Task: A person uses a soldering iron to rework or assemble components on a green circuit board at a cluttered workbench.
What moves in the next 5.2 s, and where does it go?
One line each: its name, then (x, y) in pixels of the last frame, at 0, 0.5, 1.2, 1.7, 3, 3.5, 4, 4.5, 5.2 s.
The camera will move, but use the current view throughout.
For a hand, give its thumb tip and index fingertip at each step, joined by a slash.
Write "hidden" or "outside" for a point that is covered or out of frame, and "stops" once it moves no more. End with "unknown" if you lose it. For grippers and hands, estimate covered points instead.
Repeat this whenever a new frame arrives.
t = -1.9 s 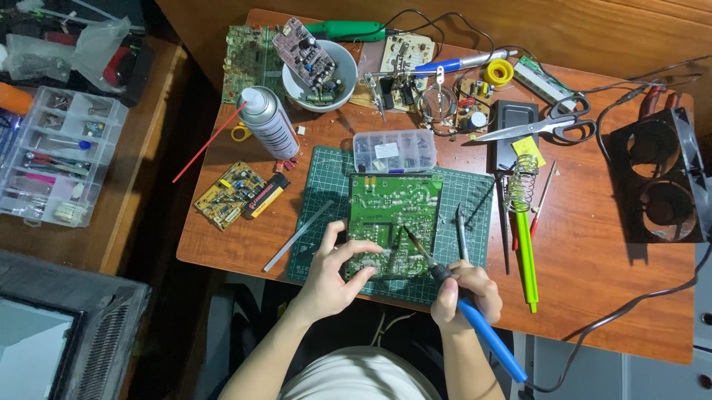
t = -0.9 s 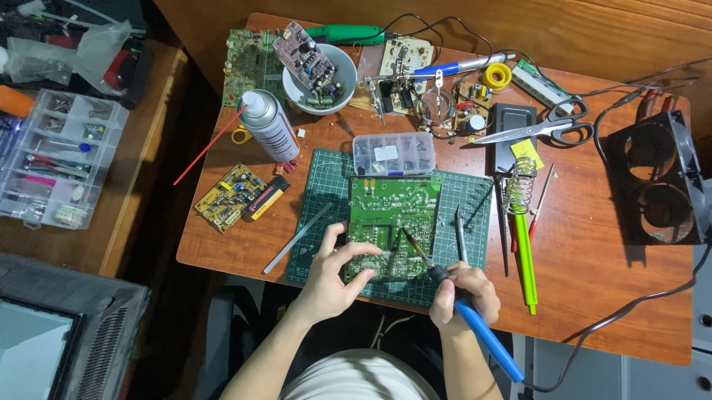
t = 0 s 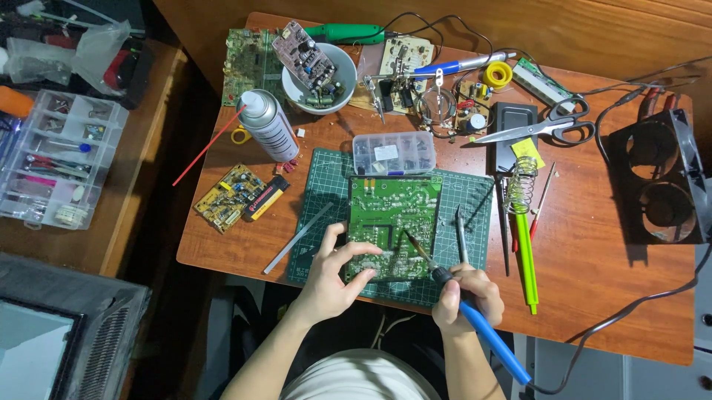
blue-handled soldering iron: (466, 308) (468, 308) (471, 310) (471, 309) (470, 311) (473, 312) (475, 311) (484, 311) (481, 309)
left hand: (374, 271)/(377, 254) (374, 272)/(377, 255) (373, 274)/(371, 240) (375, 273)/(337, 198) (375, 276)/(341, 203) stops
right hand: (455, 283)/(457, 287) (457, 282)/(459, 287) (461, 285)/(463, 287) (461, 285)/(462, 287) (461, 287)/(462, 289) (466, 289)/(469, 293) (467, 288)/(469, 292) (474, 286)/(478, 292) (472, 284)/(475, 288)

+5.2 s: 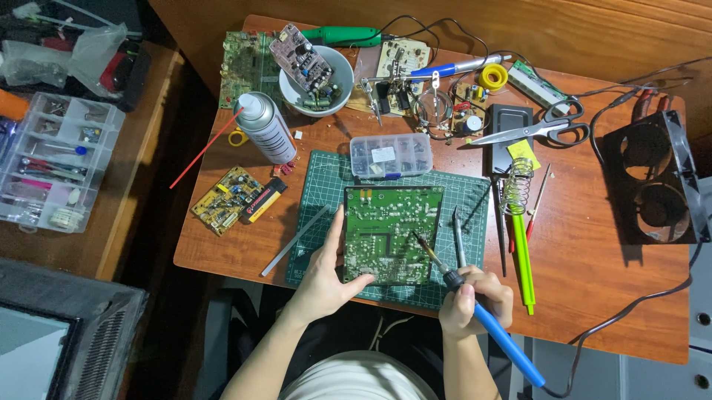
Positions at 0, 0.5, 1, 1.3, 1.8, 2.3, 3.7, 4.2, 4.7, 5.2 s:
blue-handled soldering iron: (478, 310) (479, 310) (472, 306) (472, 305) (472, 304) (472, 306) (469, 308) (473, 309) (472, 307) (473, 291)
right hand: (469, 285)/(472, 289) (470, 285)/(473, 289) (462, 279)/(463, 285) (462, 279)/(463, 285) (462, 278)/(462, 285) (462, 280)/(462, 286) (459, 283)/(461, 287) (465, 285)/(468, 289) (463, 284)/(466, 288) (459, 276)/(470, 268)

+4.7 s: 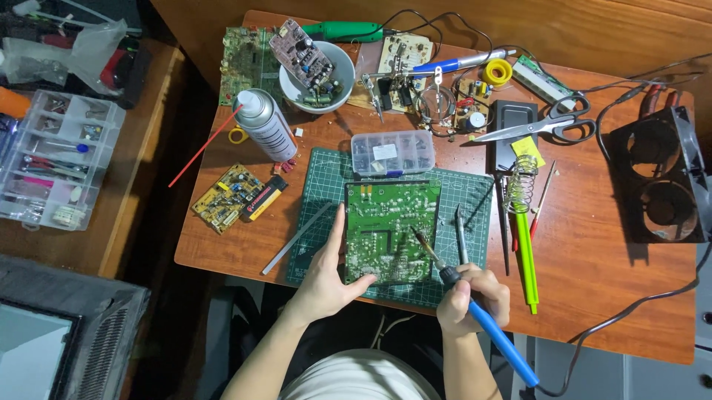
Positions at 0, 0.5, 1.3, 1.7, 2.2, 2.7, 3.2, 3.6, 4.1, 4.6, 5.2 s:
blue-handled soldering iron: (474, 307) (476, 291) (469, 299) (468, 306) (468, 306) (478, 304) (479, 297) (480, 297) (482, 299) (481, 302) (476, 299)
right hand: (465, 284)/(468, 287) (461, 276)/(472, 268) (454, 285)/(463, 275) (452, 290)/(458, 282) (453, 290)/(461, 283) (463, 287)/(469, 280) (468, 279)/(471, 274) (469, 279)/(471, 275) (473, 283)/(476, 277) (470, 287)/(475, 279) (463, 283)/(467, 276)

